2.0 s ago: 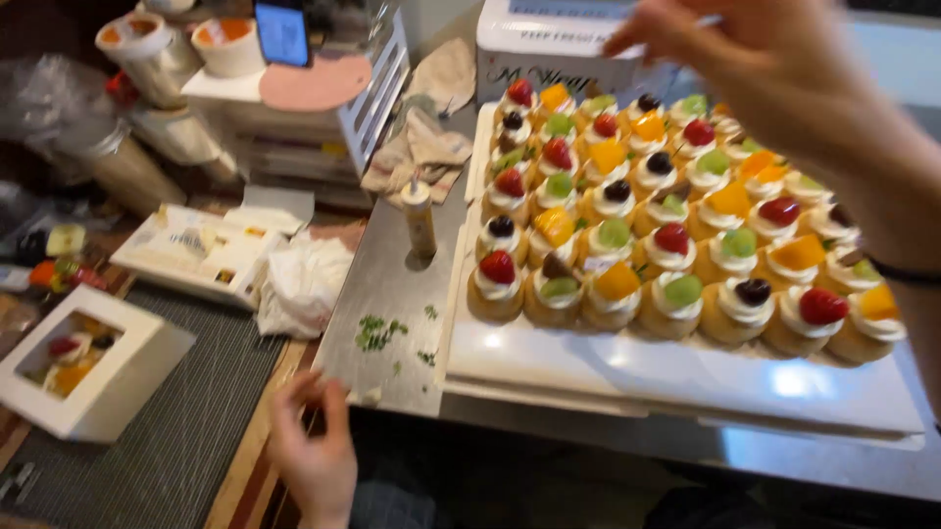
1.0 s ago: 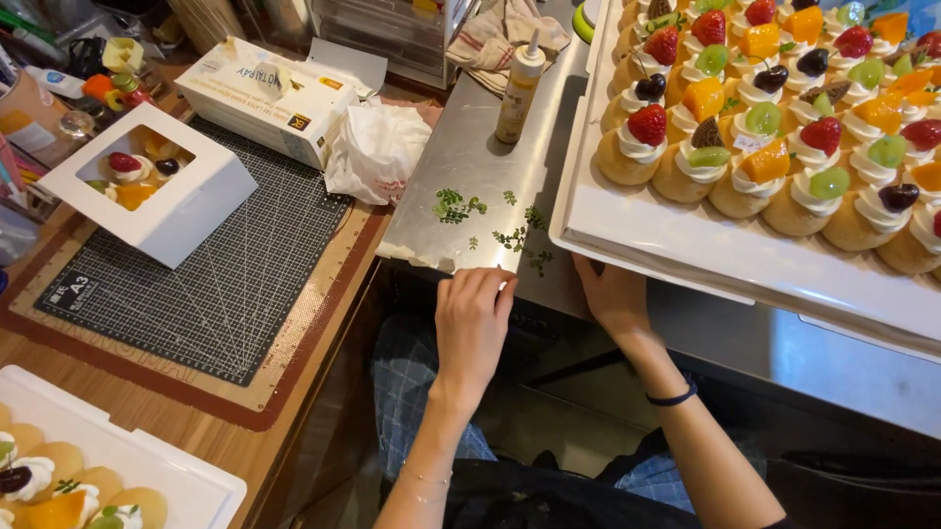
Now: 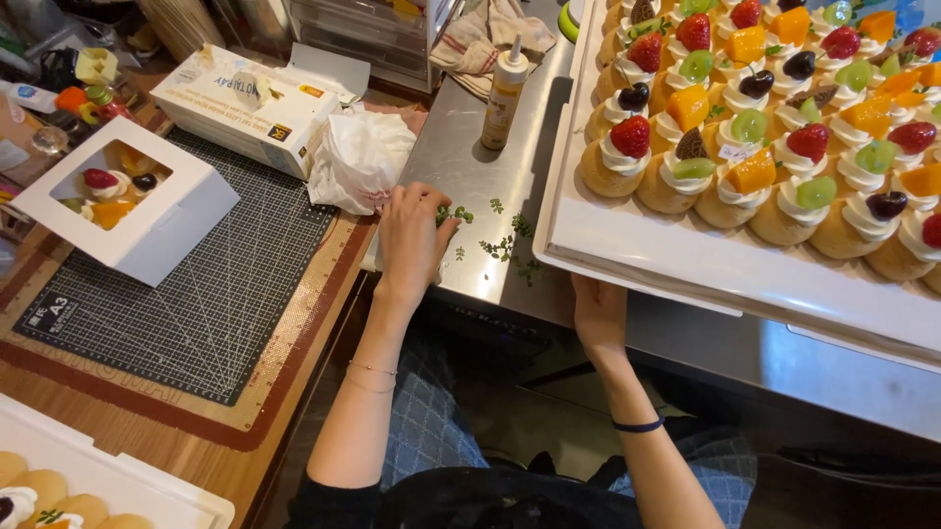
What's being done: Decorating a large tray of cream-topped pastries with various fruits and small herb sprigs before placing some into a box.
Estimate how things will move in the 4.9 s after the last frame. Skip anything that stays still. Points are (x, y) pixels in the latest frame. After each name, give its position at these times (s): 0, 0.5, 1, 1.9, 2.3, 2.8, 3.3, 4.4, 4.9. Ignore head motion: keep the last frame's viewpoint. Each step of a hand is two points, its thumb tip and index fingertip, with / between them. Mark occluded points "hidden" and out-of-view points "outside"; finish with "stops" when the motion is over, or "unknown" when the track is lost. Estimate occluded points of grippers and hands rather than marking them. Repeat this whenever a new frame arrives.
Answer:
small green herb sprig: (459, 215) (468, 219) (611, 336) (754, 153) (687, 74) (712, 116) (818, 241) (741, 159) (788, 92)
left hand: (456, 223)/(448, 209) (465, 223)/(464, 217) (605, 328)/(602, 269) (481, 238)/(472, 213) (485, 264)/(492, 250) (529, 268)/(537, 262) (800, 265)/(801, 244) (462, 242)/(447, 219) (451, 250)/(451, 234)
right hand: (574, 254)/(576, 231) (511, 312)/(501, 288) (616, 337)/(625, 313) (757, 164)/(771, 153) (679, 76)/(693, 78) (717, 130)/(720, 122) (819, 251)/(841, 238) (739, 167)/(762, 158) (792, 101)/(821, 82)

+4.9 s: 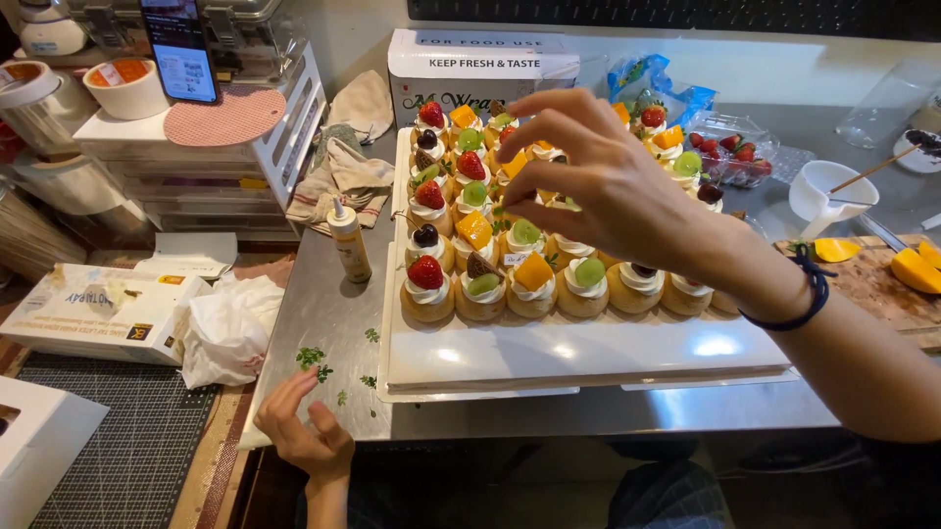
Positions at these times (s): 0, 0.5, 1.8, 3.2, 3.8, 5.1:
left hand: (312, 400)/(312, 382) (308, 407)/(305, 388) (305, 409)/(307, 388) (357, 431)/(350, 431) (322, 422)/(319, 423) (412, 470)/(415, 455)
right hand: (505, 219)/(514, 203) (482, 276)/(460, 269) (520, 229)/(489, 218) (469, 455)/(461, 435) (383, 356)/(410, 360) (450, 484)/(437, 465)

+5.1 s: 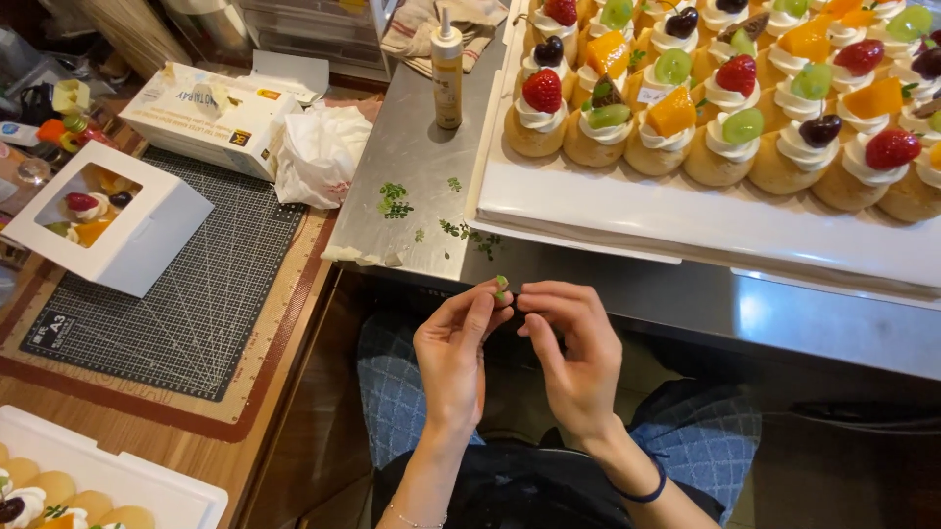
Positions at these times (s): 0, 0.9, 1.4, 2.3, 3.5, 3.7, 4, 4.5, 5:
small leafy herb sprig: (501, 285) (566, 286) (677, 278) (744, 137) hidden hidden hidden hidden hidden
left hand: (491, 299)/(495, 288) (553, 301)/(556, 298) (496, 274)/(493, 265) (409, 275)/(411, 261) (372, 302)/(384, 264) (411, 260)/(402, 251) (418, 268)/(403, 256) (381, 310)/(375, 306) (250, 477)/(240, 466)
right hand: (533, 312)/(524, 292) (570, 301)/(577, 298) (666, 300)/(681, 295) (738, 153)/(761, 138) (865, 339)/(824, 285) (882, 315)/(859, 267) (854, 306)/(845, 264) (818, 363)/(770, 308) (370, 364)/(344, 372)

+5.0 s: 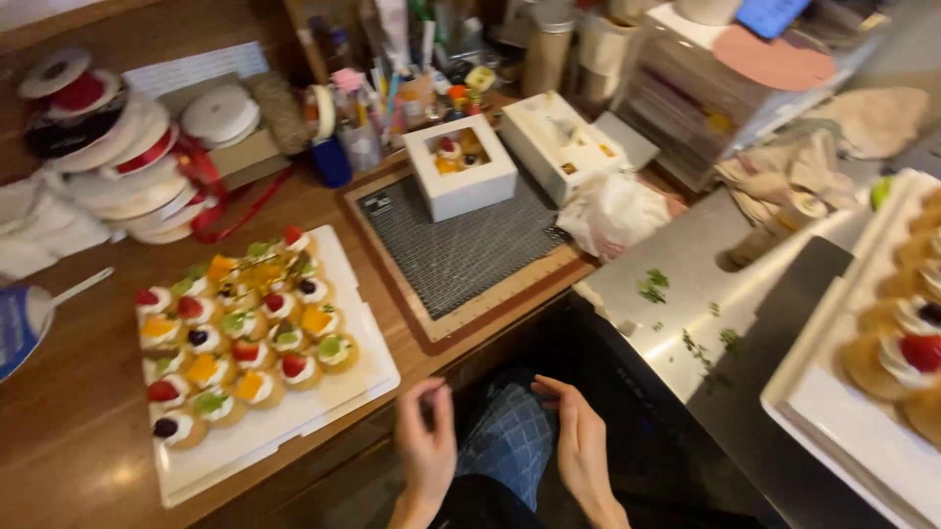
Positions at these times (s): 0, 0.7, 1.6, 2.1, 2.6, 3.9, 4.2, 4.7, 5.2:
white windowed pastry box: (460, 166) (460, 166) (460, 166) (460, 166) (460, 166) (423, 308) (414, 301) stops
small pastry tray with gold birthday topper: (253, 350) (231, 349) (223, 377) (178, 399) (187, 390) stops
left hand: (443, 394)/(441, 382) (114, 491)/(122, 458) outside/(112, 510) outside (259, 360)/(266, 346) (389, 357)/(353, 322) (325, 222)/(323, 198) unknown
right hand: (569, 391)/(538, 379) (380, 353)/(378, 334) (343, 376)/(346, 355) (297, 405)/(302, 379) (452, 369)/(453, 367) (470, 317)/(482, 288) (506, 247)/(525, 212) (705, 328)/(709, 320) (676, 301)/(672, 308)

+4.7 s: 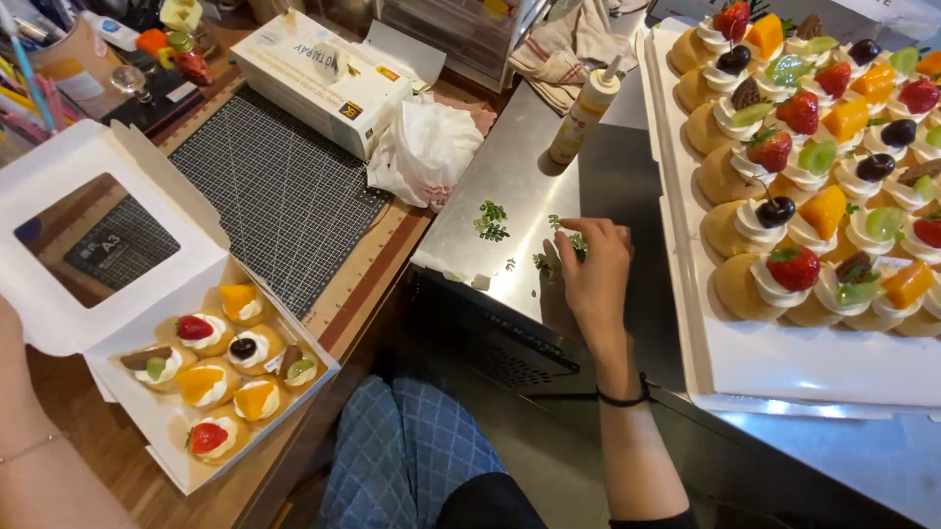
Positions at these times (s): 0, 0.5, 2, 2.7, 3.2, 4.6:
small dark green herb sprig: hidden (511, 223) (597, 322) (263, 452) (248, 392) hidden
right hand: (553, 239)/(554, 230) (519, 220)/(518, 227) (597, 327)/(591, 326) (275, 453)/(277, 449) (247, 393)/(253, 379) (453, 285)/(443, 285)

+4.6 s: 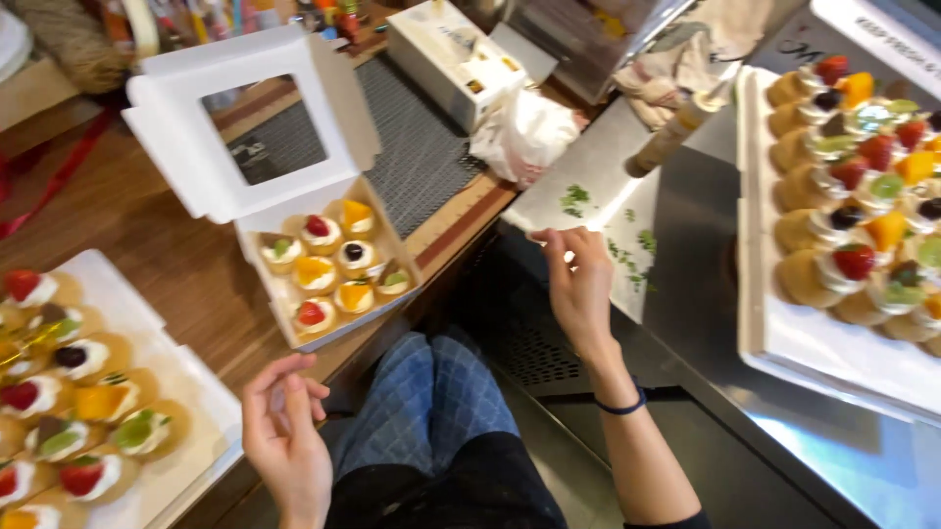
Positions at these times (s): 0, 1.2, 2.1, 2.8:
small green herb sprig: hidden (580, 225) (515, 265) (351, 335)
right hand: (546, 234)/(533, 235) (589, 228)/(588, 227) (526, 258)/(528, 255) (360, 334)/(352, 318)

